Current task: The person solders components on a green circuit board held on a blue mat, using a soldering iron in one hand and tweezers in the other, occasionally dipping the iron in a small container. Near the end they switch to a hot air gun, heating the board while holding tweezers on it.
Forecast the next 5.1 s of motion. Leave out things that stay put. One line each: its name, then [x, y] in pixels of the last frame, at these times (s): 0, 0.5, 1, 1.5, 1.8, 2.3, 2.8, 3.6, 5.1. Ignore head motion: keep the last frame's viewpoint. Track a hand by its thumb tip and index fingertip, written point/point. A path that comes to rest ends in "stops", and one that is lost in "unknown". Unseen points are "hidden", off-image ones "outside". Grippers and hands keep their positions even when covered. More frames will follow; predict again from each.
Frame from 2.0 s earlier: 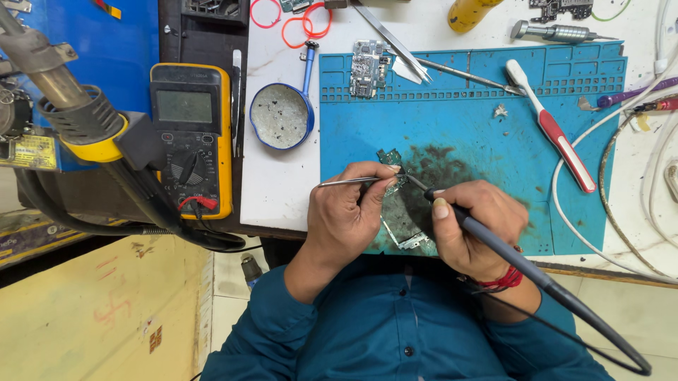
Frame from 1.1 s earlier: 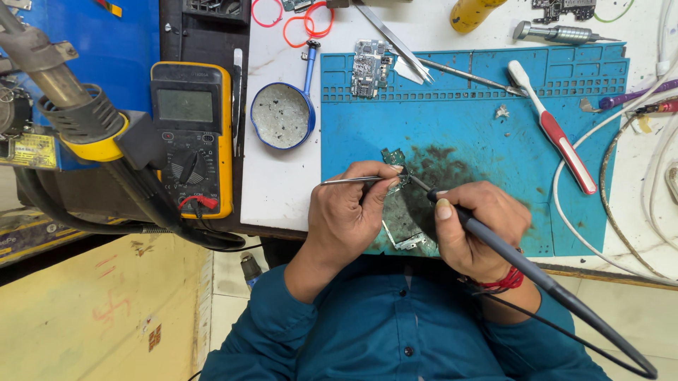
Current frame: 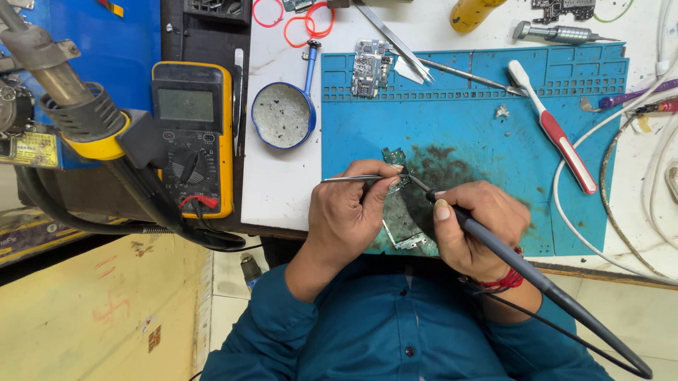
right hand: [438, 197]/[445, 198] [441, 196]/[446, 199] [440, 197]/[447, 198] [451, 197]/[460, 189] [452, 198]/[460, 201] [450, 198]/[457, 205] stops

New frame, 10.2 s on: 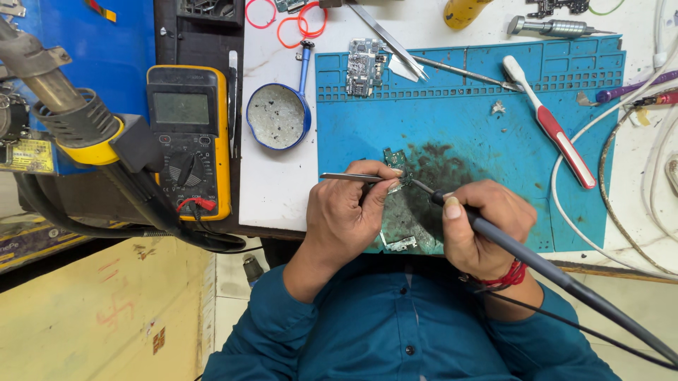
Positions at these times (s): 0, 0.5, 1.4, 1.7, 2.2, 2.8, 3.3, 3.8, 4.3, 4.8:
metal tweezers: [362, 178] [361, 177] [361, 178] [361, 178] [361, 176] [361, 176] [300, 163] [292, 163] [328, 161] [347, 183]
soldering iron: [497, 235] [494, 235] [494, 235] [493, 235] [495, 232] [494, 232] [443, 212] [419, 211] [446, 217] [486, 214]
green circuit board: [396, 201] [396, 201] [396, 201] [396, 201] [396, 201] [396, 201] [396, 201] [394, 188] [416, 184] [421, 182]
left hand: [396, 178]/[390, 172] [396, 179]/[390, 173] [395, 178]/[389, 172] [396, 179]/[390, 173] [394, 177]/[389, 172] [394, 177]/[389, 172] [331, 159]/[322, 147] [319, 157]/[313, 146] [366, 160]/[363, 151] [380, 181]/[377, 174]
right hand: [450, 194]/[458, 202] [446, 195]/[453, 203] [447, 195]/[455, 202] [446, 196]/[454, 203] [446, 192]/[452, 200] [444, 193]/[452, 200] [397, 191]/[427, 159] [379, 198]/[407, 160] [430, 202]/[419, 176] [447, 189]/[468, 155]

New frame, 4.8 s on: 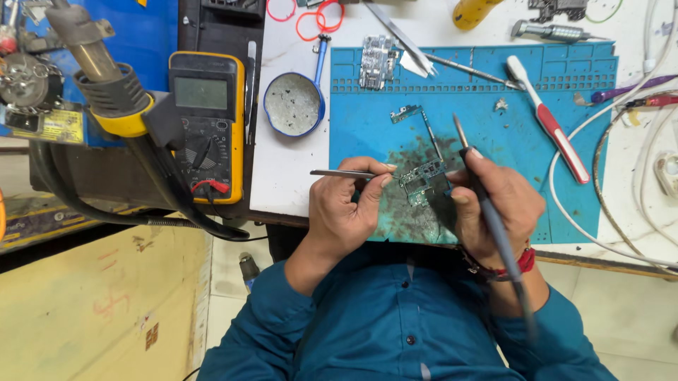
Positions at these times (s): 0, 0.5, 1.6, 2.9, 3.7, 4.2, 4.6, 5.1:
metal tweezers: [354, 175] [361, 186] [366, 185] [372, 193] [373, 193] [373, 193] [372, 193] [367, 191]
soldering iron: [487, 206] [497, 221] [489, 223] [489, 227] [484, 232] [484, 233] [487, 230] [494, 228]
left hand: [386, 174]/[383, 167] [390, 184]/[387, 178] [394, 181]/[389, 176] [402, 192]/[395, 187] [403, 191]/[395, 185] [404, 190]/[396, 185] [403, 191]/[395, 185] [399, 186]/[391, 179]
right hand: [451, 182]/[471, 150] [457, 191]/[463, 190] [442, 189]/[450, 191] [443, 192]/[450, 195] [438, 197]/[447, 197] [438, 202]/[448, 198] [443, 194]/[448, 186] [453, 191]/[462, 200]

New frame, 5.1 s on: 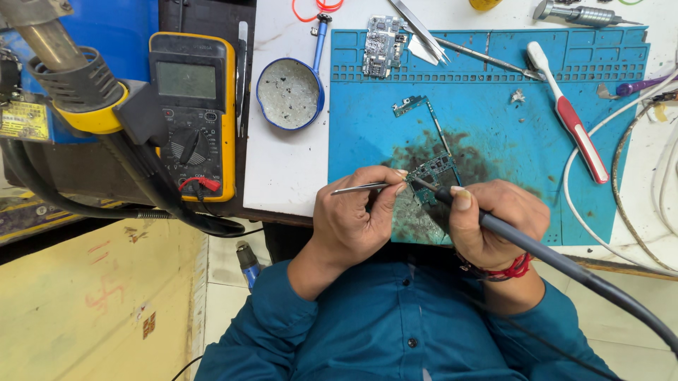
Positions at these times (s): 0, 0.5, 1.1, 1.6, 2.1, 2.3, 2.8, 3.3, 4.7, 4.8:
metal tweezers: [369, 186] [370, 187] [370, 186] [371, 187] [370, 186] [370, 186] [369, 186] [369, 186] [337, 189] [333, 198]
soldering iron: [502, 228] [502, 224] [502, 230] [499, 231] [495, 235] [495, 235] [494, 234] [494, 234] [456, 213] [452, 209]
left hand: [402, 182]/[394, 174] [402, 182]/[394, 174] [403, 180]/[395, 174] [403, 181]/[396, 175] [404, 182]/[395, 174] [402, 182]/[395, 176] [402, 182]/[395, 176] [401, 180]/[394, 174] [374, 184]/[367, 170] [365, 188]/[356, 176]
right hand: [460, 188]/[469, 197] [454, 183]/[467, 195] [456, 186]/[464, 195] [455, 187]/[462, 193] [453, 193]/[462, 198] [453, 192]/[462, 198] [453, 192]/[462, 199] [453, 191]/[463, 198] [412, 189]/[452, 151] [407, 191]/[453, 146]

